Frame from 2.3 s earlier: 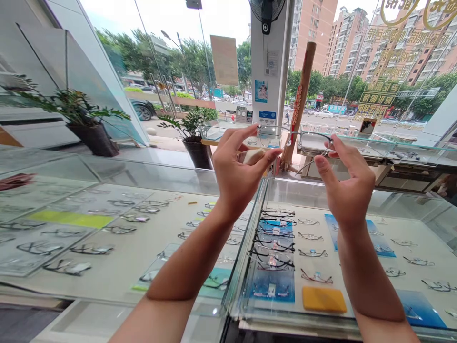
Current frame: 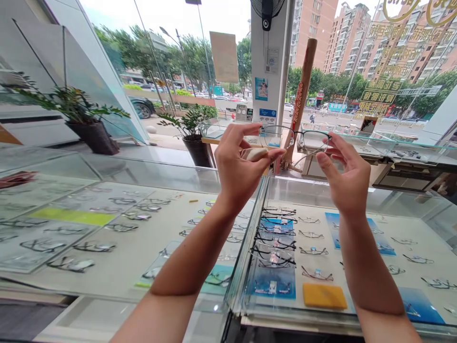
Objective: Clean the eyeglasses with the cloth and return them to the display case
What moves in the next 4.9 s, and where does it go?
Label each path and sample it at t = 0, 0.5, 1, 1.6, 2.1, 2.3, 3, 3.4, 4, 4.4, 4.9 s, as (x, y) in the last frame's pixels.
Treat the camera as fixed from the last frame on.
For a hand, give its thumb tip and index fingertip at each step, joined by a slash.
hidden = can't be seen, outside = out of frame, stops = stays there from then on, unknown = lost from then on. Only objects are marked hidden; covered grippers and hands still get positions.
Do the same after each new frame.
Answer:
thin half-rim eyeglasses: (293, 138) (296, 137) (292, 137) (293, 141) (299, 142) (300, 142) (298, 142) (305, 161) (307, 154) (285, 176) (279, 197)
beige cleaning cloth: (256, 154) (259, 154) (255, 157) (259, 159) (262, 159) (264, 159) (270, 179) (268, 203) (264, 208) (216, 181) (222, 176)
left hand: (284, 148)/(263, 126) (284, 149)/(268, 123) (281, 149)/(252, 118) (284, 156)/(253, 124) (290, 157)/(265, 125) (293, 158)/(265, 127) (286, 151)/(259, 127) (294, 150)/(283, 162) (302, 154)/(296, 178) (233, 152)/(229, 155) (229, 166)/(226, 164)
right hand: (316, 153)/(326, 131) (312, 158)/(324, 130) (319, 151)/(322, 128) (334, 146)/(330, 139) (341, 144)/(335, 141) (342, 143)/(337, 140) (339, 144)/(330, 145) (299, 174)/(299, 145) (300, 170)/(303, 165) (287, 185)/(289, 185) (282, 200)/(283, 201)

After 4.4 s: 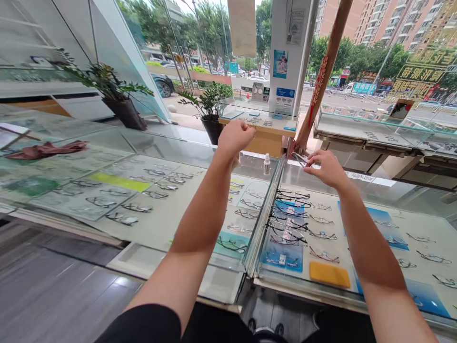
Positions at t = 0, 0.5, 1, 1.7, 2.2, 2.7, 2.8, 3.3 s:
thin half-rim eyeglasses: (303, 161) (293, 182) (292, 183) (296, 181) (294, 188) (294, 188) (295, 187) (295, 177)
dark-framed eyeglasses: (293, 195) (293, 195) (293, 195) (293, 195) (293, 195) (293, 195) (293, 195) (296, 183)
left hand: (253, 132)/(249, 135) (247, 146)/(244, 144) (221, 232)/(210, 242) (201, 285)/(167, 302) (292, 189)/(295, 184) (291, 190)/(291, 190) (291, 189)/(290, 189) (291, 176)/(289, 181)
right hand: (304, 169)/(306, 170) (296, 184)/(297, 186) (297, 182)/(297, 184) (333, 193)/(332, 195) stops

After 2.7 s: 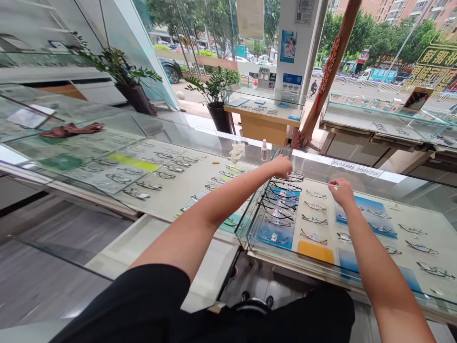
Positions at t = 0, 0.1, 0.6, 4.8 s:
thin half-rim eyeglasses: (291, 176) (292, 175) (292, 165) (207, 166)
dark-framed eyeglasses: (287, 184) (287, 184) (289, 169) (204, 171)
left hand: (287, 177)/(287, 177) (287, 176)/(287, 176) (286, 163)/(285, 168) (216, 170)/(199, 158)

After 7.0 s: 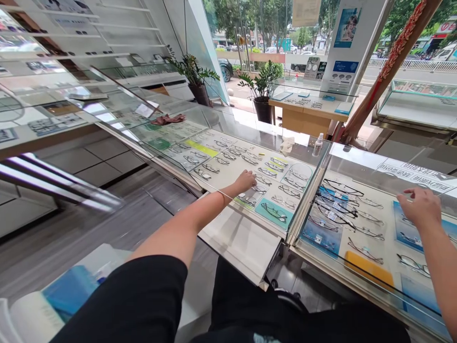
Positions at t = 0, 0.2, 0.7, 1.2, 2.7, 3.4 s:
left hand: (253, 184)/(254, 186) (253, 187)/(253, 186) (260, 184)/(261, 184) (260, 184)/(262, 186) (332, 188)/(330, 188) (321, 188)/(317, 190)

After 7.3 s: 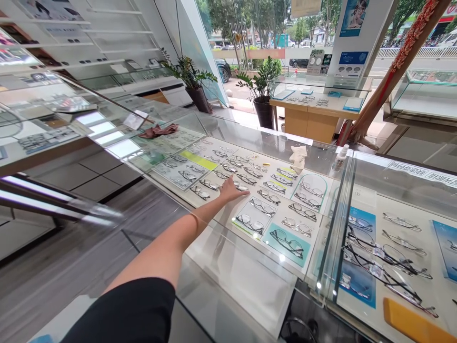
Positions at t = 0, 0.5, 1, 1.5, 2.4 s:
bunch of black-framed eyeglasses: (384, 265) (384, 265) (384, 265) (384, 265) (374, 253)
left hand: (249, 191)/(231, 174) (249, 192)/(231, 175) (236, 198)/(229, 192) (258, 306)/(252, 317) (358, 237)/(354, 235)

